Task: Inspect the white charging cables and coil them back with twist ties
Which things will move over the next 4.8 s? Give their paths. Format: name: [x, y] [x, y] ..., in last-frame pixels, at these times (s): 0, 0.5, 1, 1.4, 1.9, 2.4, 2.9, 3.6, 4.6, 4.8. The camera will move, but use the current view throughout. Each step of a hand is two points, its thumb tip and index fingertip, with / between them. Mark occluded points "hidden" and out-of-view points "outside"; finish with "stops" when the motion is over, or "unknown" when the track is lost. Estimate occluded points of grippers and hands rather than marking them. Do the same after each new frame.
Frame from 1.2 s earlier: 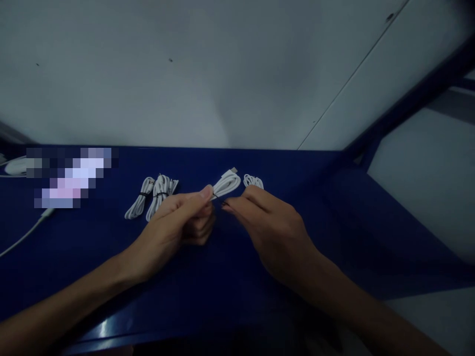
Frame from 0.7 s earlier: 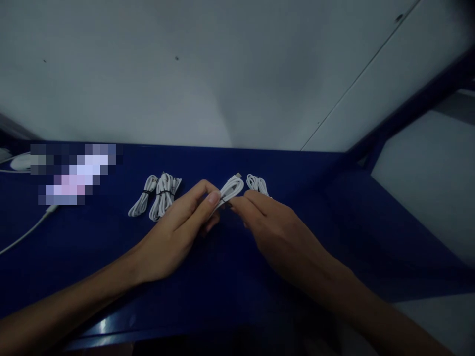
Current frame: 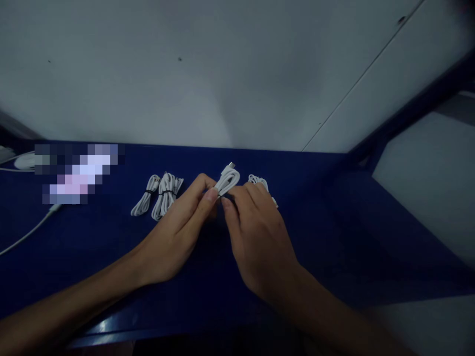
coiled white charging cable: [223, 188] [223, 187] [225, 198] [227, 203] [226, 204] [227, 203] [222, 202] [245, 224] [218, 191] [217, 190]
black twist tie: [220, 196] [224, 198] [228, 201] [230, 204] [229, 203] [229, 201] [221, 206] hidden [218, 184] [218, 181]
left hand: [218, 192]/[218, 211] [220, 192]/[222, 207] [230, 199]/[234, 214] [236, 206]/[240, 204] [236, 205]/[244, 205] [239, 211]/[241, 203] [227, 212]/[228, 197] [232, 221]/[247, 213] [223, 187]/[228, 190] [222, 185]/[227, 187]
right hand: [226, 199]/[221, 212] [226, 197]/[221, 218] [236, 199]/[237, 220] [237, 203]/[241, 218] [237, 202]/[236, 215] [241, 200]/[237, 215] [234, 197]/[228, 214] [237, 215]/[237, 229] [245, 218]/[230, 210] [247, 213]/[233, 208]

